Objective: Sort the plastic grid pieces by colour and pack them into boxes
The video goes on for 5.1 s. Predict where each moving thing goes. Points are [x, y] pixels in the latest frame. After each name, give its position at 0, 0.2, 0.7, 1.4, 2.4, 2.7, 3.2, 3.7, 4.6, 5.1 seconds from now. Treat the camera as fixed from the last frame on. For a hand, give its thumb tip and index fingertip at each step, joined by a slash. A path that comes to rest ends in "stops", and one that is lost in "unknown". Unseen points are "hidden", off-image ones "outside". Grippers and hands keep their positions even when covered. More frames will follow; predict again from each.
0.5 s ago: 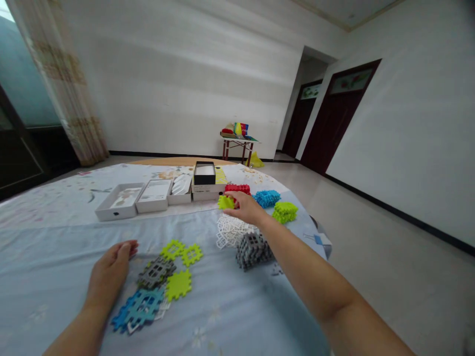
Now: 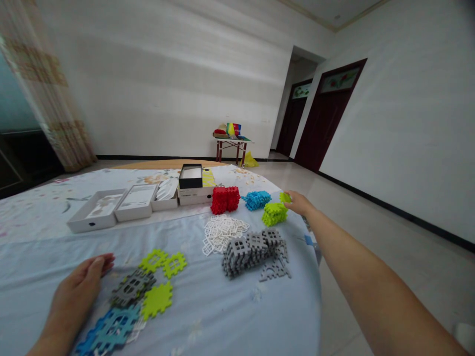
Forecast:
lime green window tile: [174, 264] [174, 264] [174, 264] [174, 264] [199, 232] [257, 199] [283, 201] hidden hidden hidden
grey grid tile: [133, 287] [133, 287] [133, 287] [133, 287] [133, 287] [133, 287] [133, 287] [133, 287] [138, 284] [151, 260]
left hand: [105, 260]/[112, 260] [104, 260]/[112, 261] [105, 260]/[113, 260] [106, 260]/[116, 259] [105, 260]/[116, 259] [107, 259]/[117, 258] [107, 260]/[115, 261] [109, 260]/[117, 259] [141, 295]/[138, 278] [162, 270]/[158, 246]
right hand: [285, 204]/[281, 193] [286, 210]/[279, 198] [284, 208]/[277, 203] [252, 199]/[243, 194] [199, 244]/[191, 228] [256, 206]/[253, 193] [286, 207]/[279, 196] [265, 195]/[258, 188] [181, 282]/[173, 280] [181, 282]/[173, 279]

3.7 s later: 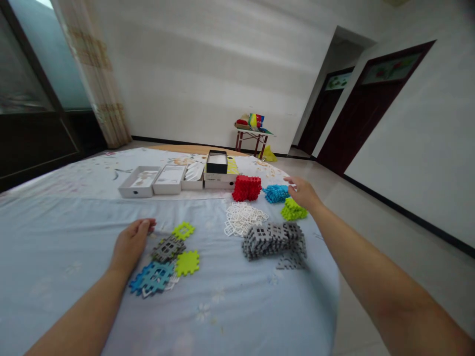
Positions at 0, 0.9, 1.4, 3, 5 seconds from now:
lime green window tile: [183, 230] [183, 230] [183, 230] [183, 230] [291, 194]
grey grid tile: [168, 248] [171, 246] [185, 228] hidden hidden
left hand: [149, 223]/[154, 224] [175, 255]/[171, 242] [194, 238]/[190, 218] [262, 208]/[252, 198] [293, 201]/[285, 191]
right hand: [289, 188]/[282, 181] [205, 252]/[198, 250] [206, 253]/[199, 249] unknown

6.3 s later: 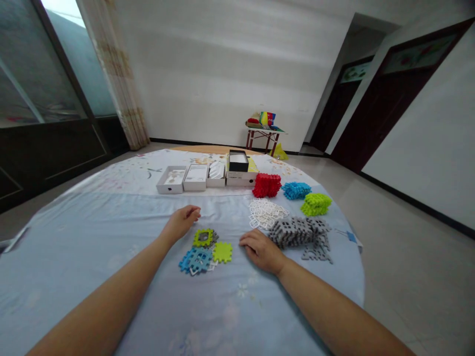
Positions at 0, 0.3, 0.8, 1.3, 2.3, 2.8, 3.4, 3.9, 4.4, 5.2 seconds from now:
solid lime green tile: [223, 252] [223, 252] [223, 252] [222, 252] [262, 216] [325, 191] hidden hidden hidden hidden
lime green open frame tile: [203, 237] [203, 237] [203, 237] [203, 237] [203, 237] [203, 237] [203, 237] [203, 237] [202, 236] [217, 217]
left hand: [201, 211]/[201, 212] [198, 214]/[200, 215] [195, 216]/[197, 217] [195, 218]/[194, 218] [196, 219]/[195, 220] unknown
right hand: [247, 248]/[239, 248] [248, 249]/[239, 248] [245, 248]/[239, 247] [232, 259]/[229, 241] [264, 229]/[262, 206] [327, 195]/[322, 184] [331, 198]/[321, 187] [261, 200]/[252, 194] [206, 246]/[204, 239] [216, 225]/[217, 215]

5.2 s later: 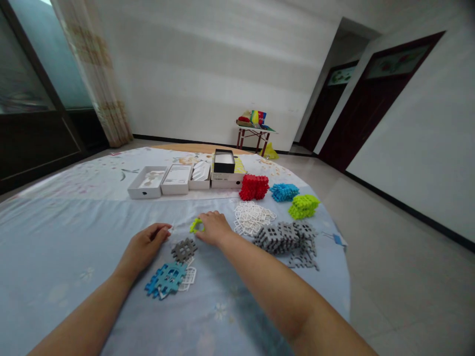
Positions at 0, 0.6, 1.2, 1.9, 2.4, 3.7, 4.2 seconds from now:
lime green open frame tile: [197, 225] [287, 191] [303, 198] hidden hidden hidden hidden
grey grid tile: [183, 249] [183, 249] [183, 249] [183, 249] [193, 250] [290, 227] hidden
right hand: [195, 234]/[198, 223] [290, 198]/[282, 185] [308, 199]/[299, 193] [204, 249]/[192, 242] [198, 260]/[190, 240] [282, 230]/[276, 213] [180, 290]/[173, 267]

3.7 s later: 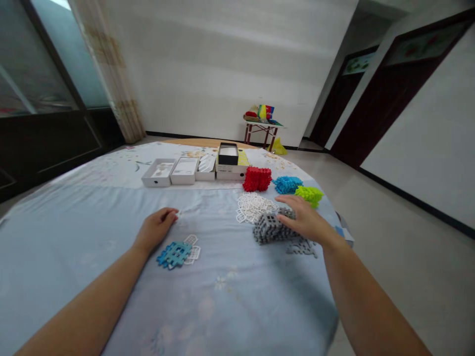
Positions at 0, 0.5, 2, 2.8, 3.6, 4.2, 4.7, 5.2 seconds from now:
light blue grid tile: [177, 253] [177, 253] [207, 223] [214, 214] stops
bright blue grid tile: [165, 257] [165, 257] [202, 220] stops
small white lattice piece: hidden hidden hidden hidden [209, 228] [209, 228] [209, 229] [209, 214]
left hand: [175, 215]/[176, 215] [170, 213]/[174, 213] [174, 215]/[177, 216] [206, 231]/[205, 232] [217, 212]/[211, 223] [221, 206]/[219, 205] [210, 234]/[210, 231] [209, 209]/[205, 218]
right hand: [278, 216]/[273, 201] [184, 263]/[178, 244] [212, 212]/[212, 207] [226, 226]/[219, 218] [223, 237]/[217, 235] stops

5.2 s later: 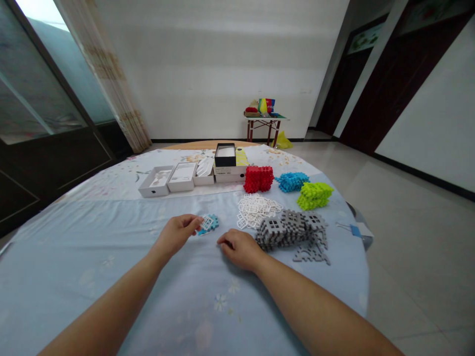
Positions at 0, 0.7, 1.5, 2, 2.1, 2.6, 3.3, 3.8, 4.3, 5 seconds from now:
left hand: [205, 219]/[203, 227] [217, 202]/[215, 201] [206, 227]/[206, 222] [205, 228]/[202, 221] [203, 227]/[200, 222] [201, 228]/[197, 225] [197, 225]/[196, 223] [198, 221]/[196, 224] [234, 201]/[233, 203] [196, 226]/[192, 219]

